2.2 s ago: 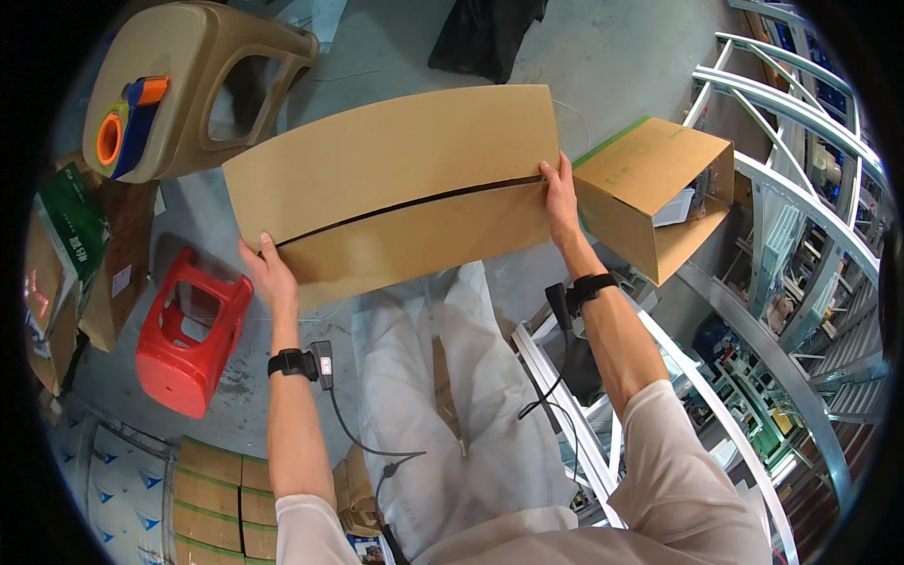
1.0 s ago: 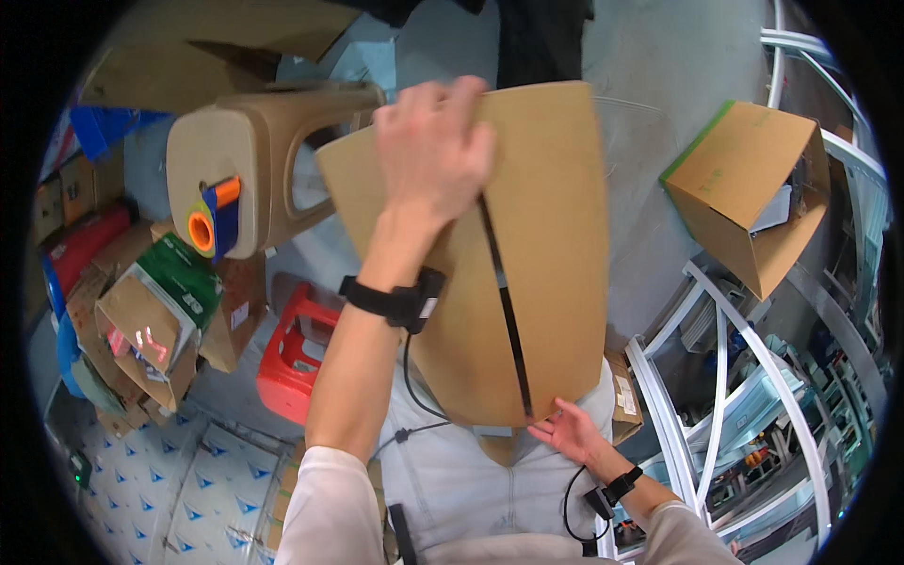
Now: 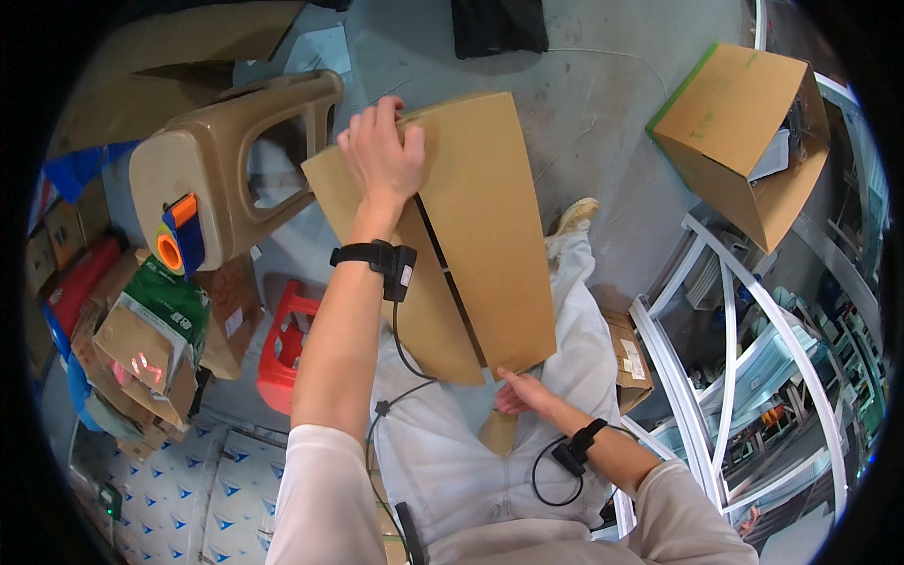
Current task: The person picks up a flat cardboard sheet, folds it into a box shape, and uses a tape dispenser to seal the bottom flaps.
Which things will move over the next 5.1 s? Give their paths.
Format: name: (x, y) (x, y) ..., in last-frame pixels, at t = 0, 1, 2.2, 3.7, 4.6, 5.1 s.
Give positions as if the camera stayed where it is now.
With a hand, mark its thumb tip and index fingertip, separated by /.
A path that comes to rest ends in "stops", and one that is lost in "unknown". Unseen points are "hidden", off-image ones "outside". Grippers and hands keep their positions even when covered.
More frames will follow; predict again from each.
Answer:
brown cardboard box with green stripes: (445, 237) (449, 240) (439, 215) (435, 219) (415, 174) (460, 208)
orange and blue tape dispenser: (179, 237) (179, 237) (179, 237) (179, 237) (192, 233) (246, 168)
left hand: (414, 129)/(402, 111) (410, 185)/(375, 152) unknown
right hand: (500, 368)/(496, 382) (471, 206)/(448, 130) (468, 208)/(443, 135) (465, 204)/(440, 135) (230, 270)/(210, 245) (295, 170)/(294, 166)

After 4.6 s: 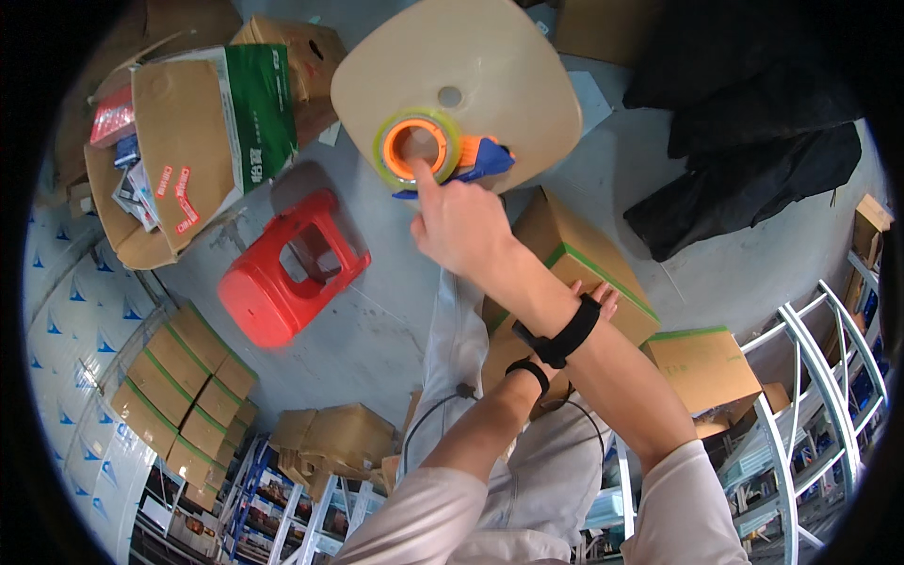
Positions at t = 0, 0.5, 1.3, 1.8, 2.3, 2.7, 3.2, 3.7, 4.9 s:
brown cardboard box with green stripes: (565, 282) (568, 329) (566, 322) (563, 305) (566, 306) (569, 307) (569, 309) (563, 314) (564, 326)
orange and blue tape dispenser: (441, 154) (602, 258) (662, 283) (626, 256) (621, 266) (625, 273) (629, 283) (628, 311) (594, 341)
left hand: (578, 303)/(606, 285) (585, 326)/(595, 293) (564, 329)/(592, 303) (572, 334)/(598, 307) unknown
right hand: (424, 223)/(423, 172) (606, 289)/(604, 281) (673, 286)/(671, 271) (627, 234)/(630, 234) (618, 244)/(622, 241) (620, 255)/(627, 257) (623, 262)/(631, 269) (629, 304)/(636, 298) (553, 370)/(596, 329)

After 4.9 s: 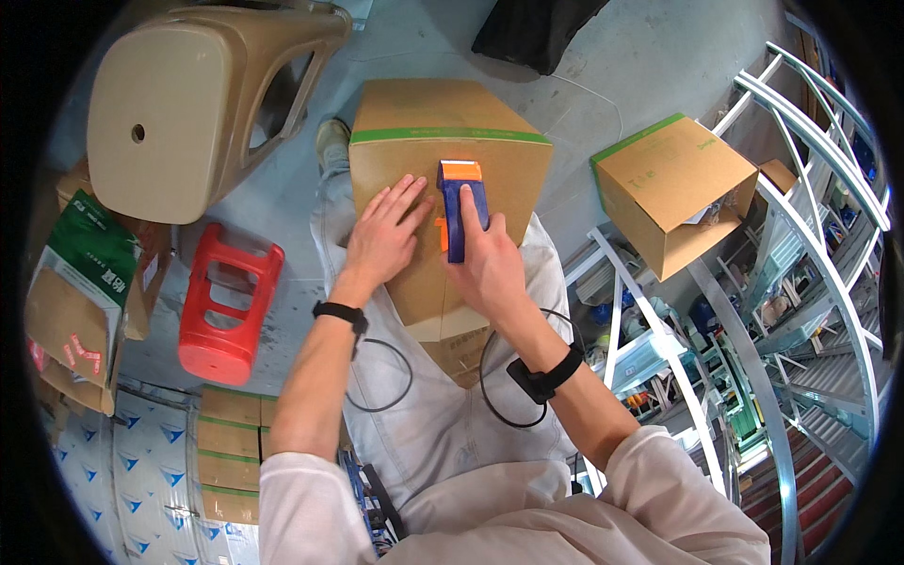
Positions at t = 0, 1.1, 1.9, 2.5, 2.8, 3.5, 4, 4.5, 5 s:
brown cardboard box with green stripes: (445, 205) (434, 220) (436, 229) (433, 238) (424, 245) (428, 249) (423, 259) (434, 271) (436, 278)
orange and blue tape dispenser: (460, 208) (443, 220) (441, 258) (433, 261) (429, 301) (425, 290) (428, 338) (426, 332) (428, 361)
left hand: (413, 231)/(432, 201) (464, 142)/(445, 113) (485, 165)/(502, 133) (485, 180)/(514, 150) (487, 166)/(520, 140) (469, 246)/(502, 227) (469, 236)/(503, 219) (459, 292)/(488, 271) (460, 284)/(491, 268)
right hand: (453, 261)/(472, 189) (426, 250)/(455, 192) (429, 292)/(446, 241) (417, 296)/(438, 249) (421, 334)/(432, 290) (414, 321)/(426, 281) (421, 362)/(430, 329) (417, 355)/(427, 324) (421, 382)/(430, 356)

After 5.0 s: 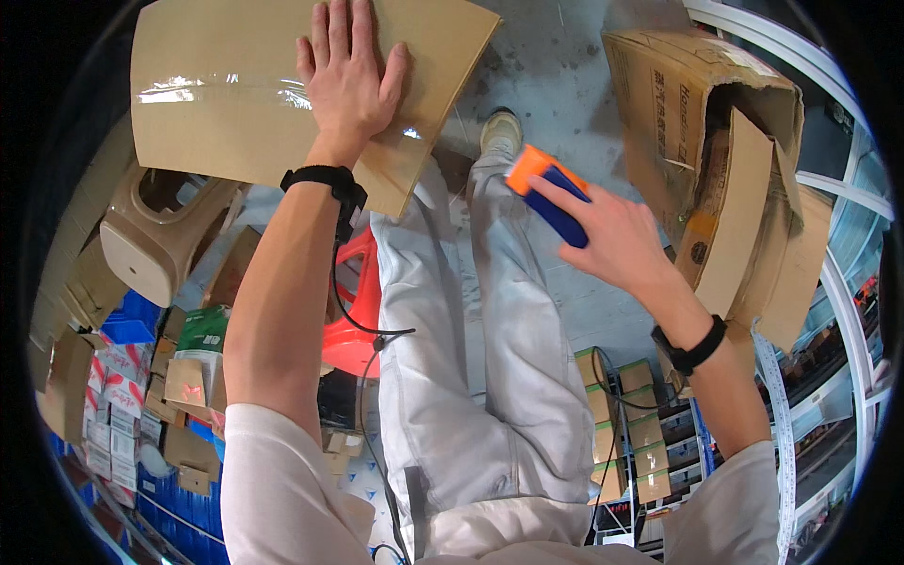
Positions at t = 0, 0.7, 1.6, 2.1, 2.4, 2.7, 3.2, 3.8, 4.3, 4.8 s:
brown cardboard box with green stripes: (297, 92) (302, 91) (312, 91) (326, 70) (331, 69) (337, 74) (324, 76) (286, 86) (309, 75) (287, 84)
orange and blue tape dispenser: (551, 194) (490, 131) (492, 135) (467, 113) (459, 96) (470, 96) (467, 81) (591, 140) outside outside
left hand: (397, 45)/outside (392, 46)/outside (407, 50)/outside (398, 51)/outside (393, 49)/outside (397, 46)/outside (394, 49)/outside (380, 58)/(363, 6) (166, 70)/(161, 78) (155, 80)/(153, 69)
right hand: (577, 243)/(538, 182) (503, 161)/(495, 134) (479, 125)/(493, 108) (453, 144)/(476, 102) (448, 118)/(468, 83) (458, 107)/(473, 78) (459, 97)/(477, 68) (590, 153)/(588, 121) outside outside

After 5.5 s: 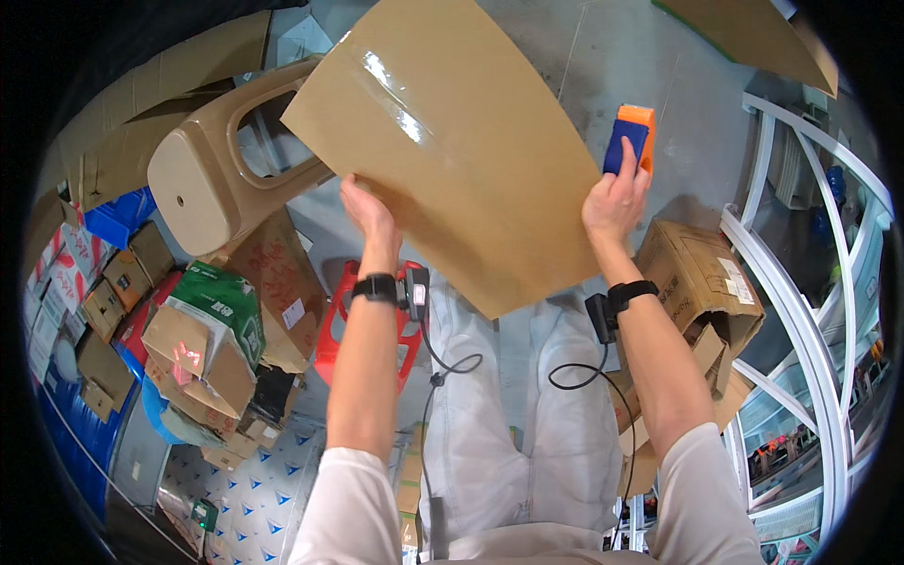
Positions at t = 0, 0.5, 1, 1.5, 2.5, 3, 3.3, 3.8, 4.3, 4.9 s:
brown cardboard box with green stripes: (449, 155) (489, 117) (476, 119) (477, 105) (520, 91) (520, 91) (520, 91) (520, 91) (519, 85) (492, 65)
orange and blue tape dispenser: (630, 143) (601, 203) (667, 204) (593, 105) (408, 18) (335, 31) (387, 33) (373, 34) (384, 25) (407, 30)
left hand: (345, 175)/(337, 181) (499, 113)/(472, 65) (491, 128)/(455, 78) (506, 151)/(484, 96) (392, 53)/(403, 51) (402, 54)/(404, 57) (449, 54)/(451, 57) (450, 56)/(453, 57) (452, 60)/(442, 62) (437, 32)/(446, 46)
right hand: (615, 173)/(627, 136) (589, 223)/(601, 197) (654, 226)/(669, 200) (643, 141)/(609, 88) (457, 45)/outside (343, 80)/outside (396, 76)/outside (381, 58)/outside (391, 47)/outside (411, 51)/outside

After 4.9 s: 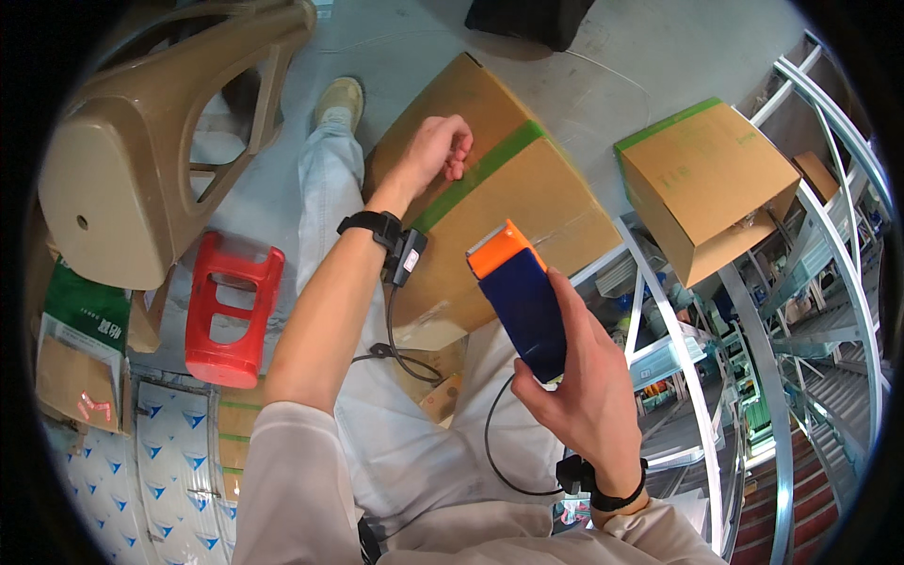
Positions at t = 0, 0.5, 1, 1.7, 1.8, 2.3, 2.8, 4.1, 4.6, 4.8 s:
brown cardboard box with green stripes: (487, 202) (491, 203) (493, 207) (517, 230) (520, 233) (492, 229) (477, 204) (445, 187) (452, 186) (424, 186)
orange and blue tape dispenser: (518, 297) (530, 294) (541, 276) (542, 267) (564, 282) (608, 316) (547, 220) (523, 181) (518, 182) (549, 214)
left hand: (465, 125)/(463, 148) (465, 108)/(460, 95) (489, 128)/(482, 106) (464, 125)/(452, 130) (461, 121)/(445, 130) (416, 108)/(394, 123) (388, 99)/(366, 97) (353, 75)/(341, 72) (367, 75)/(368, 77) (337, 77)/(339, 89)
right hand: (529, 368)/(559, 276) (539, 361)/(570, 269) (547, 334)/(545, 264) (538, 311)/(541, 256) (559, 322)/(564, 272) (601, 338)/(610, 304) (534, 227)/(529, 214) (514, 197)/(524, 185) (516, 199)/(523, 181) (545, 235)/(548, 214)

